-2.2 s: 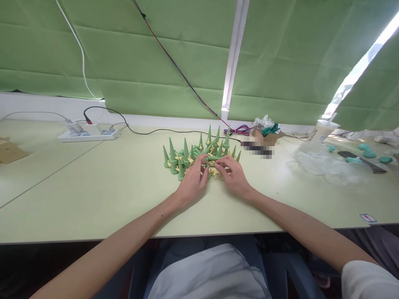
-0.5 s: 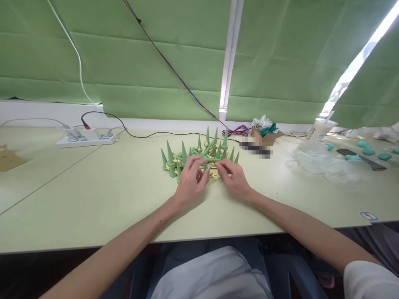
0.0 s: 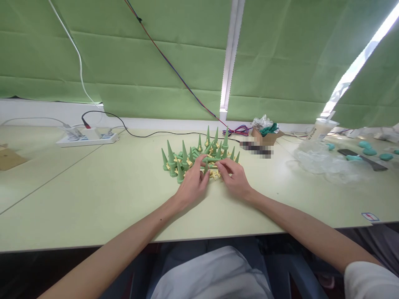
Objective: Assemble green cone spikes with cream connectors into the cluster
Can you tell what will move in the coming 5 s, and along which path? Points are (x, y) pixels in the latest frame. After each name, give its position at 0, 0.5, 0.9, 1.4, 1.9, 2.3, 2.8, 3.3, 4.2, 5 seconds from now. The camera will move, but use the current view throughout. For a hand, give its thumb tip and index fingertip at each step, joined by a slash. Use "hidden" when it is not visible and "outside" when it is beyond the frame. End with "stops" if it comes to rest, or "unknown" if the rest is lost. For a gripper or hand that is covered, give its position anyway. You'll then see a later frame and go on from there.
left hand: (208, 172)/(208, 156) (209, 175)/(211, 167) (208, 172)/(210, 163) (209, 170)/(207, 159) (209, 171)/(208, 161) (210, 171)/(209, 162) (209, 171)/(208, 162) (211, 175)/(212, 170) (214, 178)/(217, 177) (214, 176)/(220, 172)
right hand: (219, 165)/(216, 169) (217, 166)/(214, 168) (218, 164)/(217, 167) (219, 163)/(219, 170) (216, 167)/(216, 171) (214, 168)/(214, 172) (215, 168)/(213, 173) (216, 168)/(216, 174) (215, 166)/(225, 179) (216, 165)/(225, 183)

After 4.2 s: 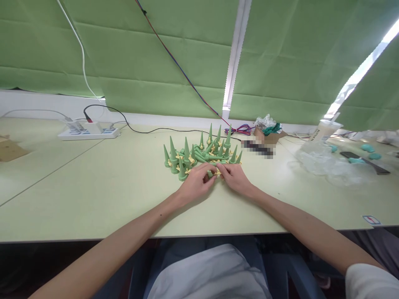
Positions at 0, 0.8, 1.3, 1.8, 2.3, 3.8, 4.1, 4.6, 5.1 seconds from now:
right hand: (217, 164)/(226, 178) (217, 163)/(226, 181) (217, 163)/(226, 182) (217, 163)/(227, 183) (216, 166)/(217, 173) (216, 166)/(221, 178) (216, 166)/(221, 178) (216, 166)/(219, 176) (216, 167)/(216, 176)

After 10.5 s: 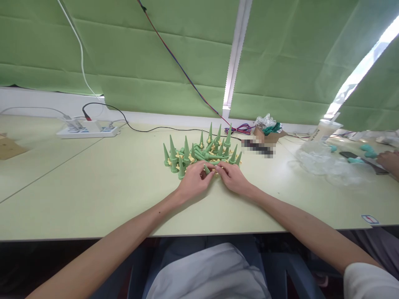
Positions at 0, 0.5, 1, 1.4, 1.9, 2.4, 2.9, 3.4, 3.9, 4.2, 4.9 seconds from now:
right hand: (217, 166)/(219, 174) (217, 167)/(220, 176) (217, 166)/(223, 176) (216, 165)/(224, 175) (216, 166)/(219, 177) (214, 167)/(218, 176) (214, 166)/(216, 177) (215, 167)/(218, 177) (215, 167)/(219, 178) (215, 168)/(220, 178) (212, 176)/(216, 183)

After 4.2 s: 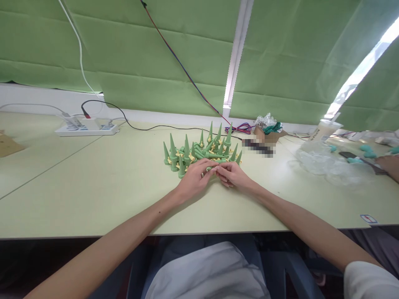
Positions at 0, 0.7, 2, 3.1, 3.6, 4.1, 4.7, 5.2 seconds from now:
left hand: (216, 168)/(221, 168) (215, 167)/(215, 172) (212, 163)/(211, 170) (216, 163)/(212, 173) (213, 159)/(217, 170) (216, 163)/(215, 173) stops
right hand: (215, 167)/(220, 177) (212, 175)/(216, 182) (208, 183)/(213, 182) (212, 176)/(217, 181) (214, 172)/(219, 182) stops

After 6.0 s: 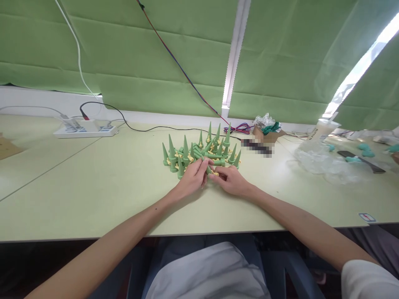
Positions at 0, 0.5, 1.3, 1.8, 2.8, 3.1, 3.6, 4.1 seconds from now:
left hand: (210, 160)/(214, 167) (214, 163)/(215, 167) (217, 166)/(214, 171) (218, 166)/(213, 168) (216, 166)/(211, 171) (215, 166)/(210, 171) (216, 165)/(211, 171) (211, 161)/(209, 170)

